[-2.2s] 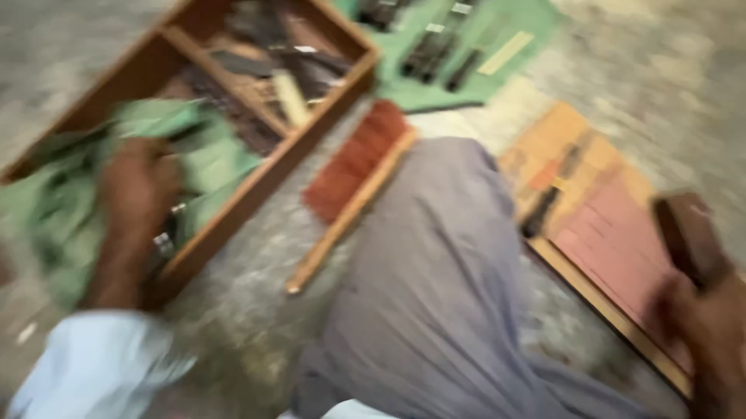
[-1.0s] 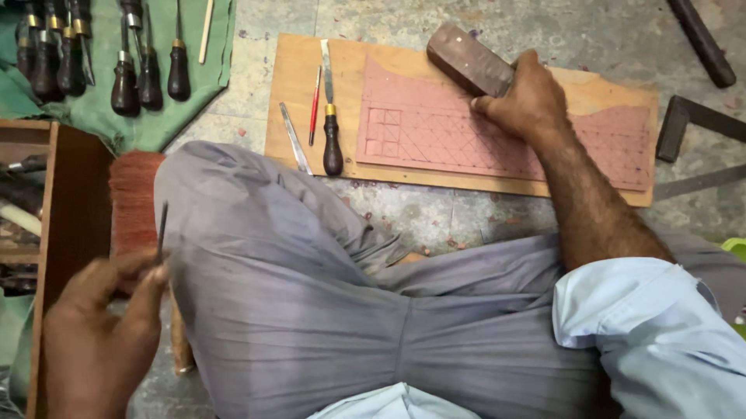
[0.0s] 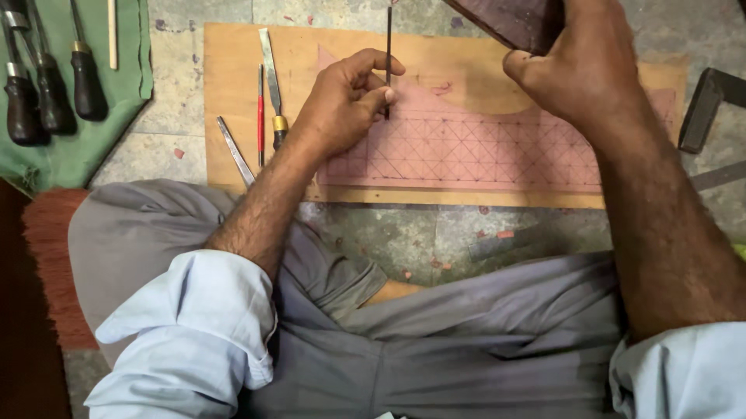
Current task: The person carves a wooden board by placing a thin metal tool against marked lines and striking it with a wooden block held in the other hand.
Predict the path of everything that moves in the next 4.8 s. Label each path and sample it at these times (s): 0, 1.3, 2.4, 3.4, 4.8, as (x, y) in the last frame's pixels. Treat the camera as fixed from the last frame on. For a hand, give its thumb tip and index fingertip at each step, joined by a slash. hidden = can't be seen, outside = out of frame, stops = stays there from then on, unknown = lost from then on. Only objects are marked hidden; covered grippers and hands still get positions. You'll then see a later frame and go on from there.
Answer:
dark wooden block mallet: (534, 17) (547, 21) (535, 17) (521, 22) (508, 29)
left hand: (392, 93)/(399, 72) (389, 95)/(397, 82) (393, 96)/(395, 90) stops
right hand: (516, 53)/(537, 3) (521, 47)/(533, 25) (515, 46)/(529, 9) (506, 55)/(525, 18) (502, 54)/(515, 38)

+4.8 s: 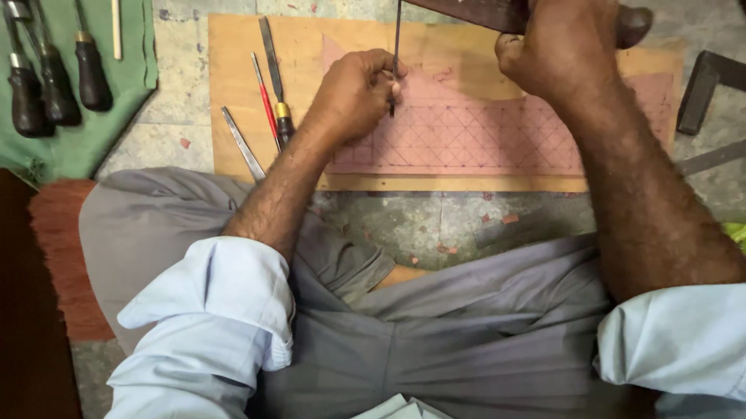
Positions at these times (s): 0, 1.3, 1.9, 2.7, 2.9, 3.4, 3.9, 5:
thin metal chisel: (395, 58) (395, 62) (398, 68) (384, 65) (388, 65) (392, 69) (393, 71) (394, 76)
dark wooden block mallet: (513, 10) (529, 7) (521, 10) (516, 10) (522, 5) (510, 5) (507, 8) (501, 13)
left hand: (391, 81)/(399, 80) (392, 84)/(400, 78) (391, 85)/(396, 93) (385, 91)/(389, 81) (387, 94)/(392, 85) (389, 95)/(393, 93) (384, 88)/(393, 95) (388, 97)/(393, 104)
right hand: (507, 36)/(521, 19) (516, 32)/(530, 13) (506, 39)/(523, 8) (512, 41)/(526, 16) (502, 34)/(523, 2) (502, 36)/outside (503, 39)/outside (502, 50)/(512, 3)

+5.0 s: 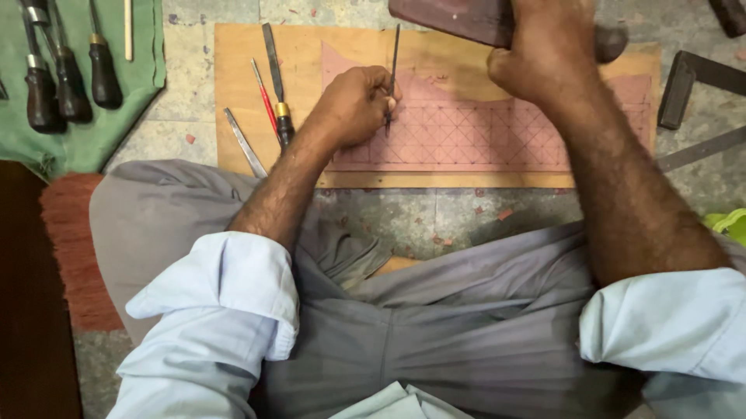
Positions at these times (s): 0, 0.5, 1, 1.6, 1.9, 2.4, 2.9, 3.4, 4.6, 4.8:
thin metal chisel: (393, 78) (386, 119) (386, 99) (386, 73) (389, 75) (391, 79) (391, 84) (392, 86) (389, 95) (391, 98)
dark wooden block mallet: (495, 19) (499, 19) (522, 10) (504, 22) (499, 22) (498, 18) (501, 17) (503, 19) (486, 21) (478, 29)
left hand: (387, 98)/(392, 105) (382, 133)/(384, 127) (290, 24)/(286, 12) (389, 96)/(391, 79) (392, 100)/(392, 89) (387, 101)/(391, 98) (386, 106)/(392, 103) (385, 108)/(391, 103) (382, 109)/(390, 112) (385, 115)/(390, 113)
right hand: (496, 53)/(505, 9) (494, 55)/(511, 9) (497, 39)/outside (481, 50)/outside (479, 52)/(500, 6) (486, 53)/(501, 10) (487, 47)/(502, 3) (488, 51)/(503, 8) (479, 58)/outside (476, 60)/outside

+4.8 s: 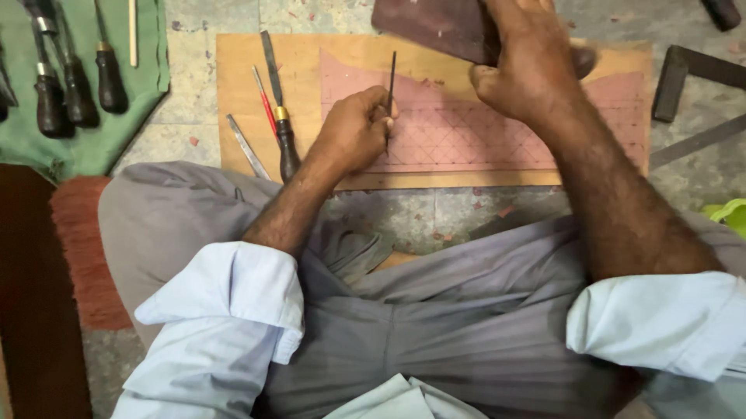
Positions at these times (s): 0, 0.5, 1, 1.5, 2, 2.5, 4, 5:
thin metal chisel: (390, 101) (387, 105) (390, 109) (389, 112) (390, 110) (389, 117) (381, 74) (386, 74)
dark wooden block mallet: (472, 33) (468, 31) (470, 34) (471, 39) (478, 41) (479, 53) (486, 15) (474, 15)
left hand: (385, 119)/(390, 117) (384, 122)/(388, 122) (389, 125)/(390, 125) (388, 128)/(391, 129) (390, 127)/(392, 128) (386, 137)/(390, 133) (386, 101)/(390, 86) (389, 99)/(391, 91)
right hand: (472, 63)/outside (468, 65)/outside (470, 66)/outside (468, 74)/outside (477, 73)/outside (486, 93)/(473, 22) (457, 40)/(485, 2) (445, 40)/(468, 5)

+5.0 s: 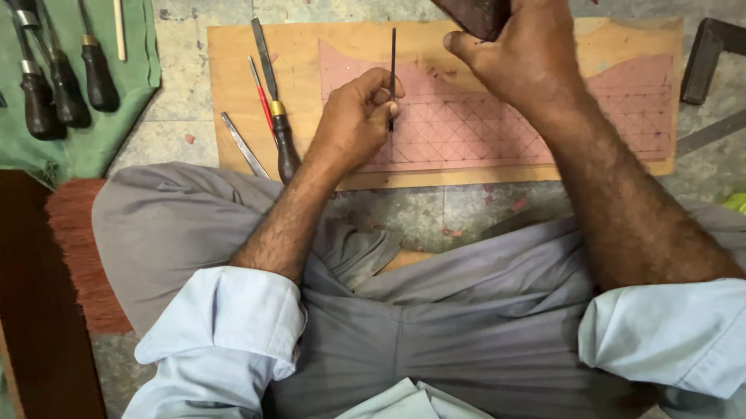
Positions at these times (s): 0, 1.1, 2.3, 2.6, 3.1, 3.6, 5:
thin metal chisel: (392, 80) (390, 77) (391, 85) (386, 83) (391, 87) (389, 91) (392, 103)
dark wooden block mallet: (490, 14) (491, 20) (481, 21) (473, 28) (485, 21) (487, 18) (469, 27)
left hand: (395, 108)/(397, 98) (390, 104)/(399, 95) (389, 109)/(396, 107) (388, 107)/(393, 103) (392, 110)/(396, 111) (391, 114)/(394, 113) (392, 125)/(393, 125)
right hand: (456, 43)/(482, 2) (471, 42)/(495, 25) (479, 51)/(492, 20) (474, 59)/(488, 35) (475, 49)/(493, 23) (466, 45)/(485, 17) (468, 62)/outside

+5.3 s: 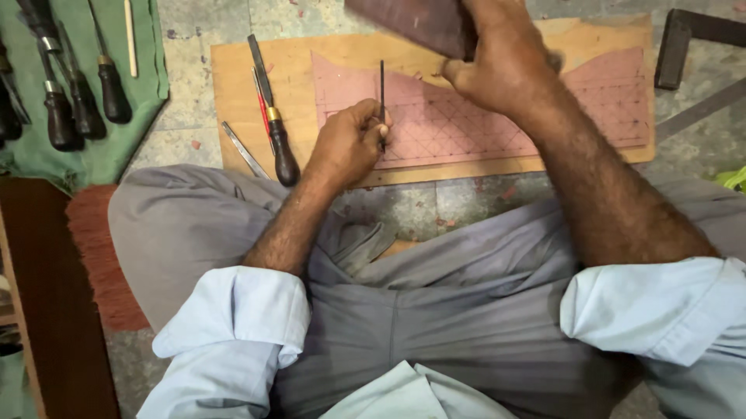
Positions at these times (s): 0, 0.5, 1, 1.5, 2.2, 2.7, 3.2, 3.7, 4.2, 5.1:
thin metal chisel: (382, 106) (382, 110) (381, 113) (429, 152) (507, 211) (489, 197) (444, 156) (387, 106) (317, 43) hidden
dark wooden block mallet: (449, 28) (446, 30) (458, 45) (497, 54) (528, 42) (506, 45) (493, 59) (492, 58) (493, 56) (466, 170)
left hand: (382, 127)/(385, 128) (383, 128)/(385, 130) (381, 133)/(384, 133) (421, 179)/(418, 182) (507, 216)/(500, 228) (479, 205)/(474, 204) (429, 190)/(422, 177) (434, 188)/(431, 182) (325, 64)/(338, 74) (361, 154)/(381, 135)
right hand: (450, 66)/outside (454, 67)/(447, 0) (463, 79)/(439, 5) (497, 94)/(489, 25) (520, 84)/outside (504, 91)/(517, 26) (496, 102)/(511, 42) (493, 104)/(512, 51) (489, 101)/(509, 55) (478, 200)/(481, 144)

